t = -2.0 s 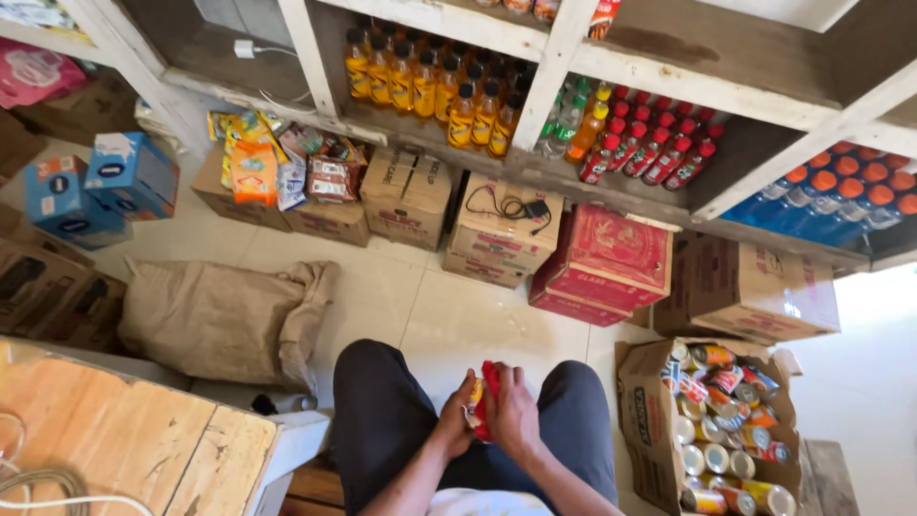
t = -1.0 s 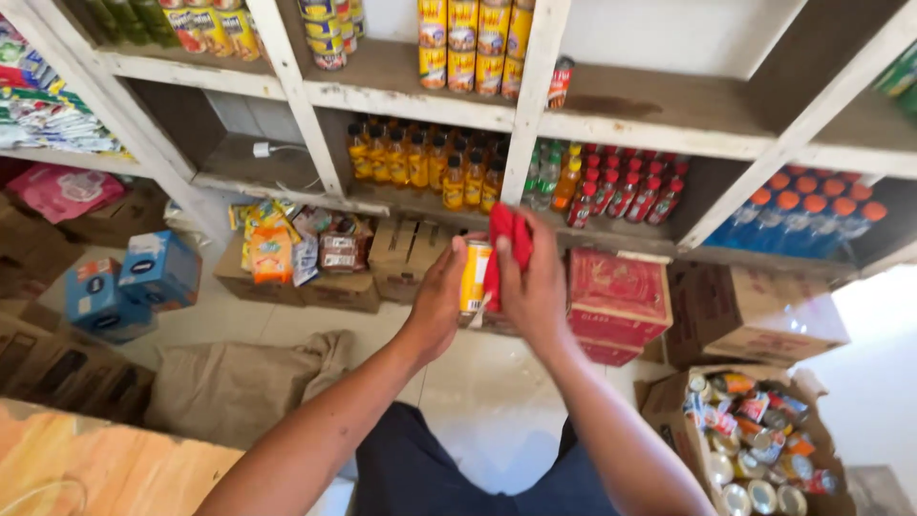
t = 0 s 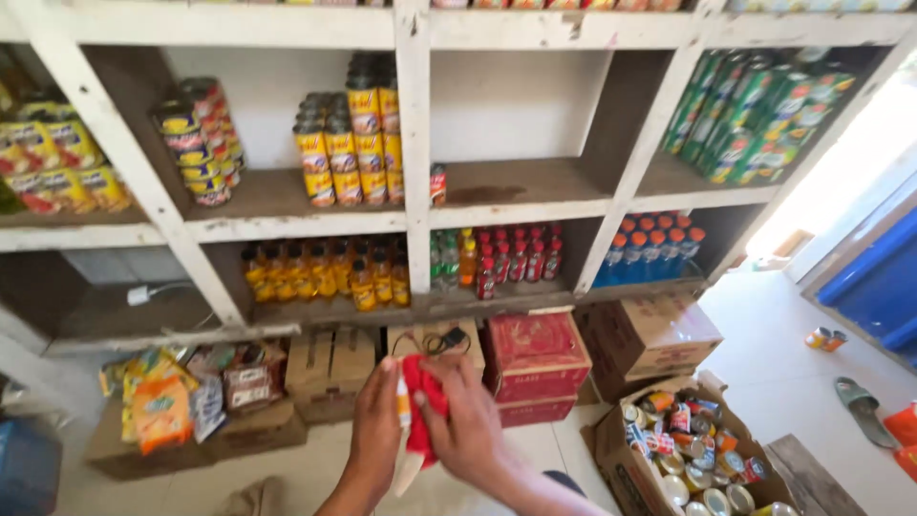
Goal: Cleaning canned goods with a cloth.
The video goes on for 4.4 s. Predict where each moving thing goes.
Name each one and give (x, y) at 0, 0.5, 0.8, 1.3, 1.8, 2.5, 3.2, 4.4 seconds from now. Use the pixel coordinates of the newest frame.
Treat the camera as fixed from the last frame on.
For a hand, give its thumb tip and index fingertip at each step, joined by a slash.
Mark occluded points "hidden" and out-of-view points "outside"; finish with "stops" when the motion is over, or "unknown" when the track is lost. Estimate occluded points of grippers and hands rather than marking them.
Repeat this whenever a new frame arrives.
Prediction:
yellow-orange food can: (403, 403) (390, 392) (407, 405) (402, 395) (403, 389) (373, 374) (391, 384) (406, 397)
red cloth: (423, 404) (418, 425) (440, 385) (429, 384) (424, 369) (400, 413) (415, 390) (427, 399)
left hand: (389, 370)/(415, 379) (362, 368)/(402, 364) (402, 374)/(423, 385) (382, 367)/(408, 362) (386, 360)/(410, 368) (332, 355)/(370, 349) (366, 356)/(403, 357) (383, 372)/(419, 366)
right hand: (420, 397)/(424, 363) (414, 421)/(413, 389) (440, 372)/(440, 344) (427, 384)/(429, 354) (420, 364)/(418, 333) (402, 423)/(399, 395) (412, 385)/(406, 364) (419, 393)/(423, 375)

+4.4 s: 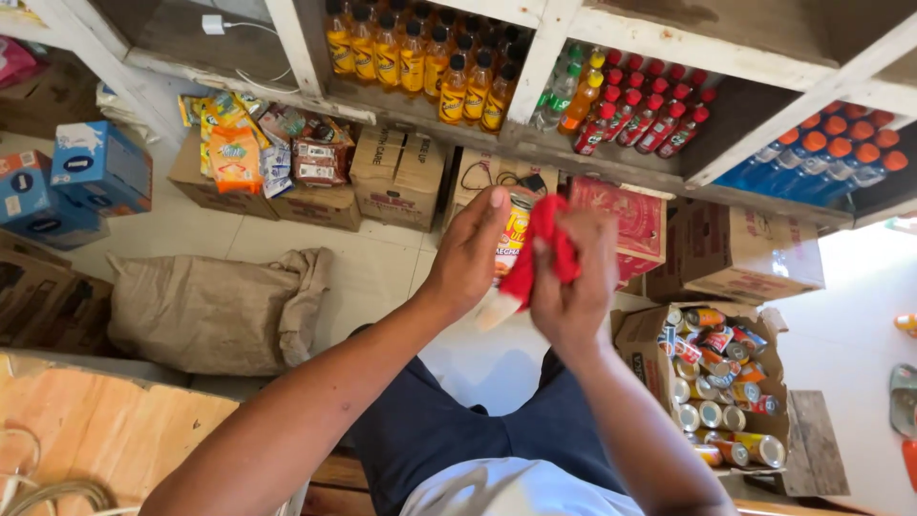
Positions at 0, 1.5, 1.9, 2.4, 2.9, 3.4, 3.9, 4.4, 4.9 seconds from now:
yellow-orange food can: (512, 236) (519, 234) (496, 219) (492, 210) (496, 209) (511, 215) (506, 211) (495, 213) (495, 211)
red cloth: (542, 251) (550, 255) (514, 280) (518, 273) (505, 303) (535, 281) (522, 281) (512, 290) (513, 281)
left hand: (499, 198)/(535, 206) (516, 188)/(524, 176) (501, 189)/(506, 180) (541, 196)/(504, 170) (537, 195)/(518, 174) (557, 214)/(526, 175) (522, 194)/(516, 171) (544, 206)/(510, 177) (531, 198)/(509, 179)
right hand: (535, 240)/(547, 221) (560, 225)/(571, 218) (511, 261)/(523, 250) (523, 249)/(532, 240) (500, 270)/(515, 257) (541, 245)/(539, 241) (530, 254)/(530, 247) (519, 258)/(524, 248) (515, 251)/(524, 242)

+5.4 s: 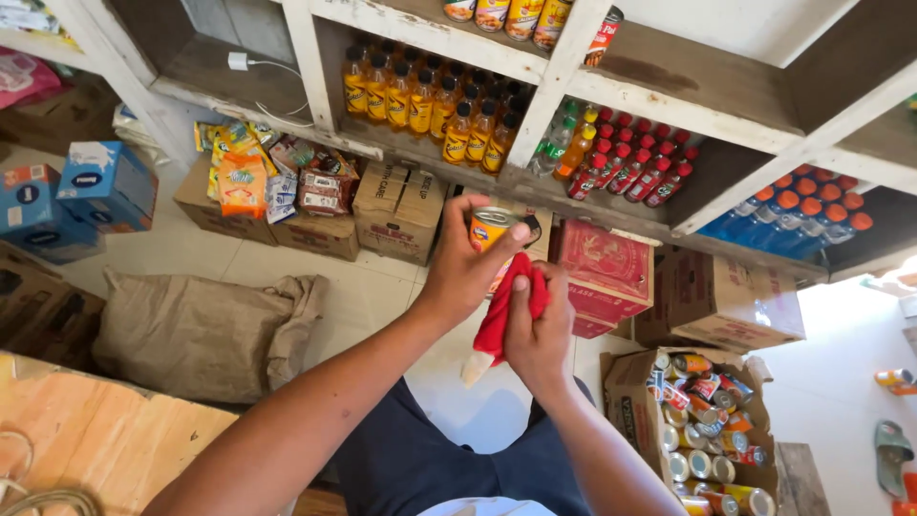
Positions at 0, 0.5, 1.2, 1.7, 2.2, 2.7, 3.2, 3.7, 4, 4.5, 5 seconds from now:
yellow-orange food can: (493, 244) (504, 250) (517, 264) (508, 266) (503, 261) (517, 270) (521, 279) (514, 279) (515, 283) (517, 269) (516, 270)
red cloth: (510, 304) (510, 313) (555, 270) (527, 293) (518, 297) (518, 315) (530, 324) (554, 309) (545, 312) (539, 322) (548, 314)
left hand: (530, 234)/(489, 205) (510, 226)/(509, 216) (535, 241)/(526, 245) (501, 225)/(516, 247) (518, 234)/(515, 231) (507, 214)/(521, 253) (526, 250)/(537, 267) (529, 308)/(549, 254) (516, 305)/(540, 259) (512, 301)/(539, 253) (517, 307)/(543, 259)
right hand: (519, 280)/(523, 270) (520, 291)/(525, 286) (565, 250)/(577, 242) (533, 272)/(540, 268) (520, 277)/(528, 270) (522, 298)/(531, 292) (532, 309)/(544, 305) (546, 293)/(544, 268) (530, 291)/(541, 285) (518, 303)/(525, 294) (537, 294)/(540, 291)

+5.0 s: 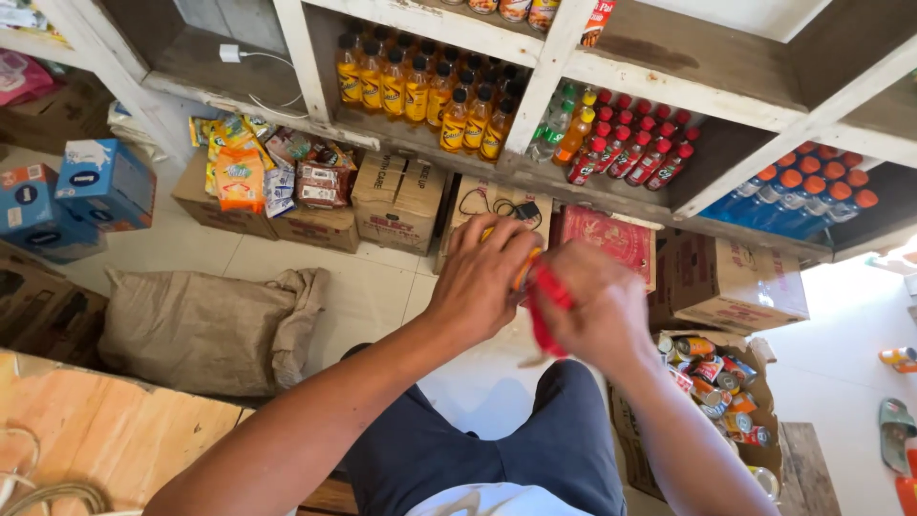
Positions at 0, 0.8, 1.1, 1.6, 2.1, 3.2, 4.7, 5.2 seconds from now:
left hand: (518, 295)/(542, 246) (509, 284)/(530, 240) (508, 283)/(530, 238) (507, 285)/(532, 240) (509, 290)/(530, 240) (504, 283)/(529, 236) (513, 271)/(544, 238) (516, 284)/(538, 236)
right hand: (536, 282)/(539, 278) (522, 292)/(524, 277) (530, 277)/(536, 259) (532, 270)/(541, 259) (514, 289)/(520, 280) (530, 268)/(540, 260) (545, 261)/(556, 262) (539, 267)/(544, 261)

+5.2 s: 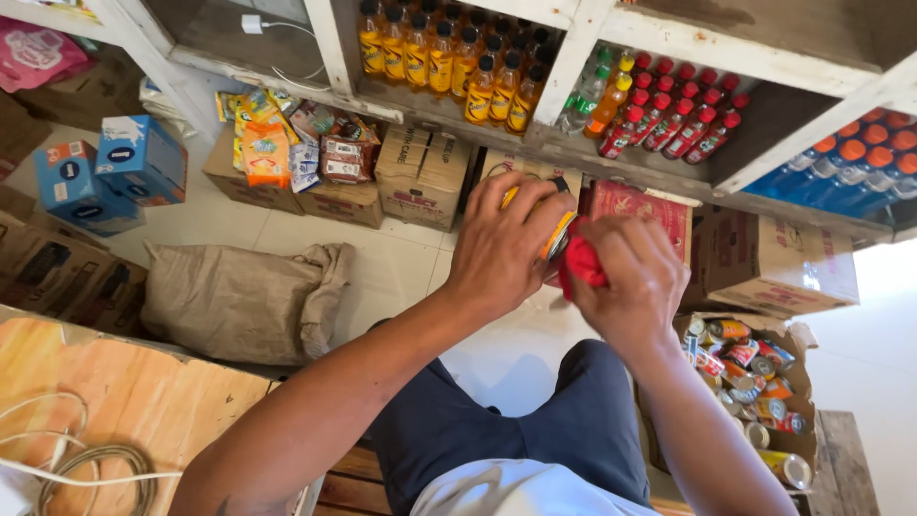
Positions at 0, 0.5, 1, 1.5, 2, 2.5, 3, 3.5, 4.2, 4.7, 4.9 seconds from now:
yellow-orange food can: (543, 225) (546, 232) (543, 236) (546, 232) (546, 238) (546, 238) (559, 246) (565, 258) (546, 262) (542, 262) (539, 283)
red cloth: (579, 262) (589, 265) (579, 277) (577, 290) (581, 289) (585, 286) (628, 271) (621, 281) (585, 296) (602, 280) (624, 293)
left hand: (547, 255)/(574, 203) (545, 261)/(573, 210) (537, 261)/(573, 213) (541, 252)/(568, 206) (542, 262)/(576, 213) (542, 262)/(574, 215) (586, 271)/(588, 219) (593, 304)/(615, 209) (577, 296)/(581, 243) (559, 302)/(573, 247) (555, 330)/(568, 279)
right hand: (574, 239)/(580, 233) (580, 238)/(583, 235) (561, 248)/(566, 239) (556, 261)/(561, 251) (562, 258)/(569, 253) (565, 258)/(571, 249) (628, 250)/(648, 231) (642, 254)/(615, 226) (627, 234)/(610, 219) (630, 276)/(631, 258) (642, 260)/(638, 238)

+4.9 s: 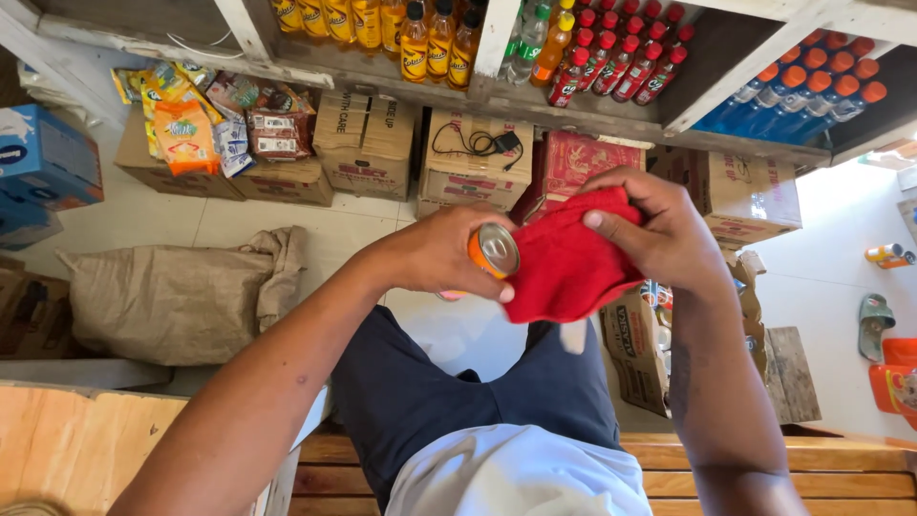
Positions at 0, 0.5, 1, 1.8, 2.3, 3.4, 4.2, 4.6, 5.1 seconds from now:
yellow-orange food can: (484, 257) (487, 264) (479, 269) (479, 252) (474, 233) (490, 254) (486, 220) (482, 214) (484, 212)
red cloth: (570, 258) (555, 291) (543, 289) (533, 270) (550, 253) (552, 235) (549, 230) (530, 241) (539, 228)
left hand: (503, 305)/(515, 249) (504, 312)/(535, 251) (492, 321)/(521, 258) (494, 296)/(509, 248) (500, 266)/(510, 218) (523, 288)/(552, 205) (522, 252)/(520, 173) (522, 238)/(506, 177) (518, 238)/(508, 162)
right hand: (587, 222)/(581, 199) (539, 224)/(534, 213) (549, 277)/(534, 248) (561, 216)/(539, 202) (569, 221)/(564, 213) (531, 243)/(586, 182) (554, 213)/(551, 188) (542, 217)/(528, 193) (535, 231)/(540, 202)

